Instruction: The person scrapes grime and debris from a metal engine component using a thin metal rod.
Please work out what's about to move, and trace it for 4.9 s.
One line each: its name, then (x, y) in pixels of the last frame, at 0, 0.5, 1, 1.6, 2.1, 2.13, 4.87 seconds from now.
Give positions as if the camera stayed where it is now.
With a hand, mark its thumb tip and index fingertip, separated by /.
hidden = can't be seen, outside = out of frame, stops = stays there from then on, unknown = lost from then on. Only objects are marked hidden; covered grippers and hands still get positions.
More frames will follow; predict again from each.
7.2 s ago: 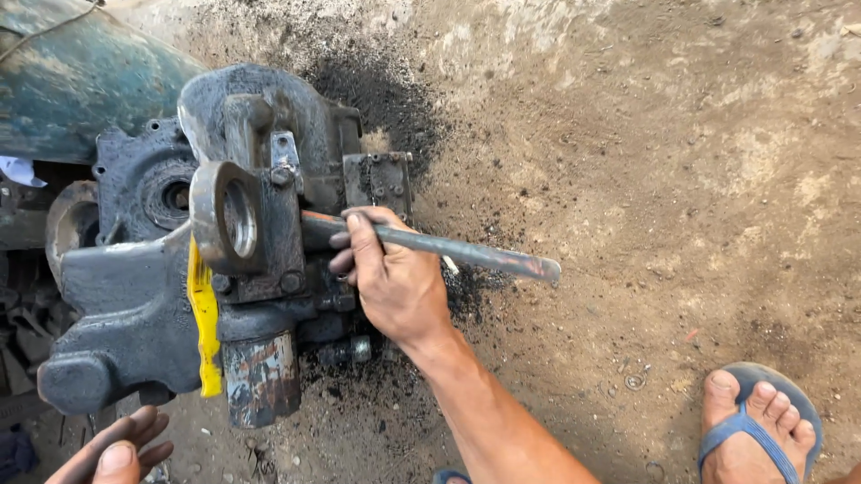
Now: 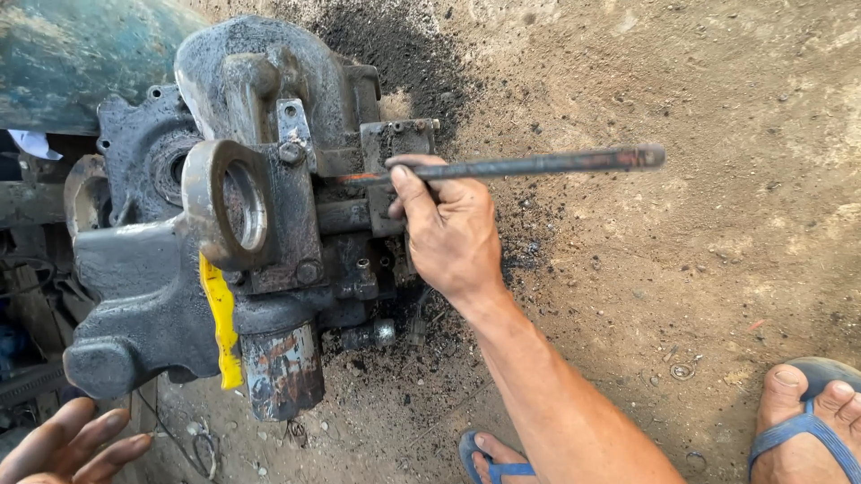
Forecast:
thin flat metal rod: (487, 168) (453, 176) (437, 183) (434, 151) (435, 163) (443, 165) (436, 21)
left hand: (42, 459)/(77, 408) (55, 450)/(69, 397) (54, 450)/(67, 393) (67, 452)/(75, 382) (64, 451)/(98, 384) (63, 455)/(100, 388) unknown
right hand: (399, 174)/(386, 168) (387, 167)/(373, 161) (373, 187)/(359, 184) (376, 174)/(369, 191) (382, 167)/(376, 189) (386, 166)/(376, 187) (360, 97)/(348, 125)

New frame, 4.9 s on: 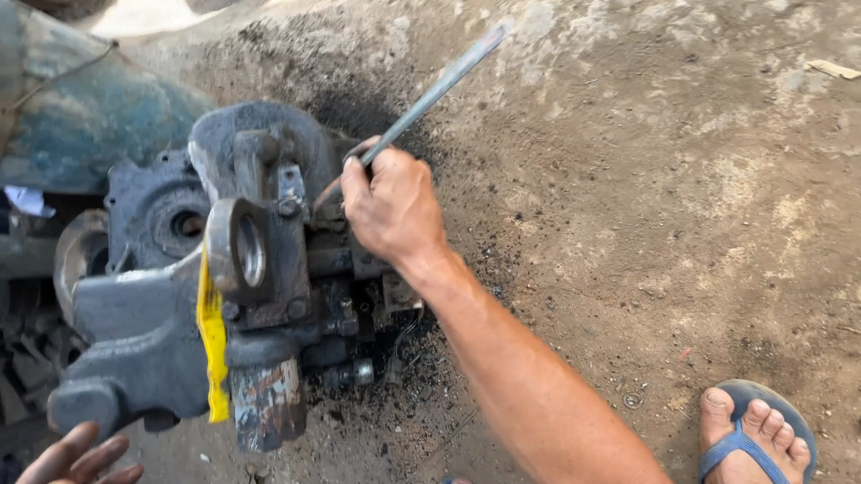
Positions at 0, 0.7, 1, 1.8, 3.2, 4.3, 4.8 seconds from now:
thin flat metal rod: (408, 118) (417, 135) (431, 141) (387, 120) (378, 110) (405, 192) (342, 344)
right hand: (350, 171)/(340, 191) (357, 181)/(352, 198) (365, 180)/(359, 192) (357, 174)/(351, 186) (345, 159)/(341, 168) (351, 196)/(347, 211) (328, 294)/(330, 261)

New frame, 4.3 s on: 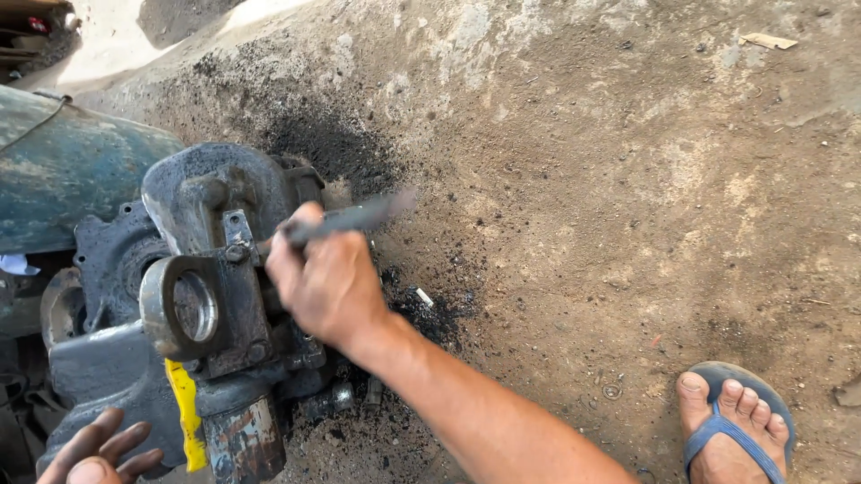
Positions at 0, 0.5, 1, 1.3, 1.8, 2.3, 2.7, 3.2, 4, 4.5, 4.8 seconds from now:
thin flat metal rod: (336, 223) (299, 377) (307, 372) (309, 377) (315, 383) (316, 334) (331, 376) (330, 372) (336, 364) (300, 198) (286, 189)
right hand: (281, 236)/(280, 251) (278, 330)/(279, 296) (286, 326)/(279, 297) (289, 330)/(279, 303) (296, 339)/(289, 309) (302, 321)/(293, 287) (306, 332)/(304, 301) (304, 340)/(293, 308) (302, 327)/(287, 300) (274, 242)/(279, 246) (262, 256)/(263, 253)

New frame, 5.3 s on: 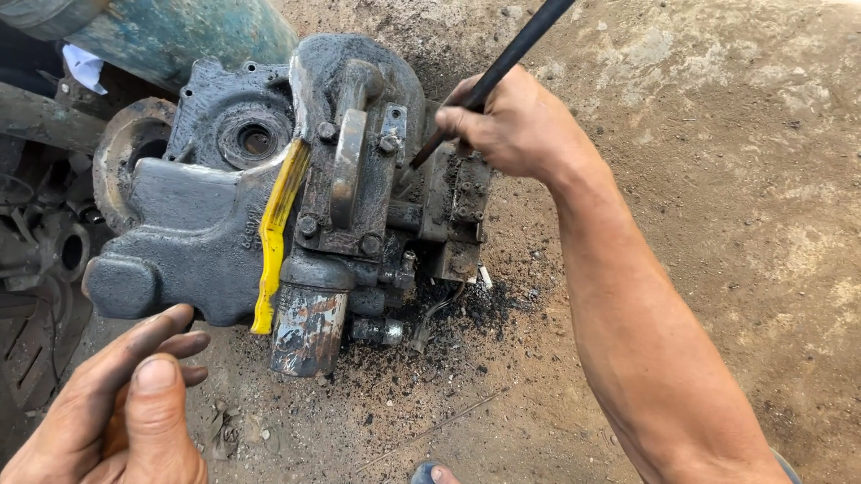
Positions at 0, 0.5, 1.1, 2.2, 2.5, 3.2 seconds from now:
thin flat metal rod: (490, 81) (473, 98) (475, 83) (496, 119) (496, 111) (495, 146)
left hand: (153, 352)/(164, 315) (177, 328)/(185, 299) (185, 319)/(195, 295) (208, 300)/(218, 278) (217, 296)/(225, 272) (231, 286)/(237, 262)
right hand: (437, 122)/(437, 130) (434, 144)/(431, 147) (442, 123)/(439, 124) (436, 160)/(430, 161) (426, 153)/(419, 155) (436, 159)/(431, 164)

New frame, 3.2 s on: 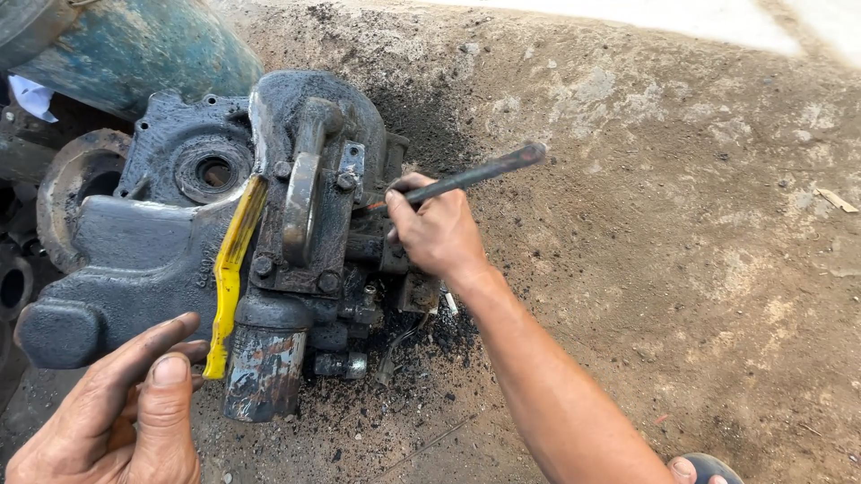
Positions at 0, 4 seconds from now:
thin flat metal rod: (449, 183) (378, 171)
left hand: (169, 342)/(178, 315) (289, 215)/(298, 199)
right hand: (392, 196)/(388, 200) (374, 183)/(391, 201)

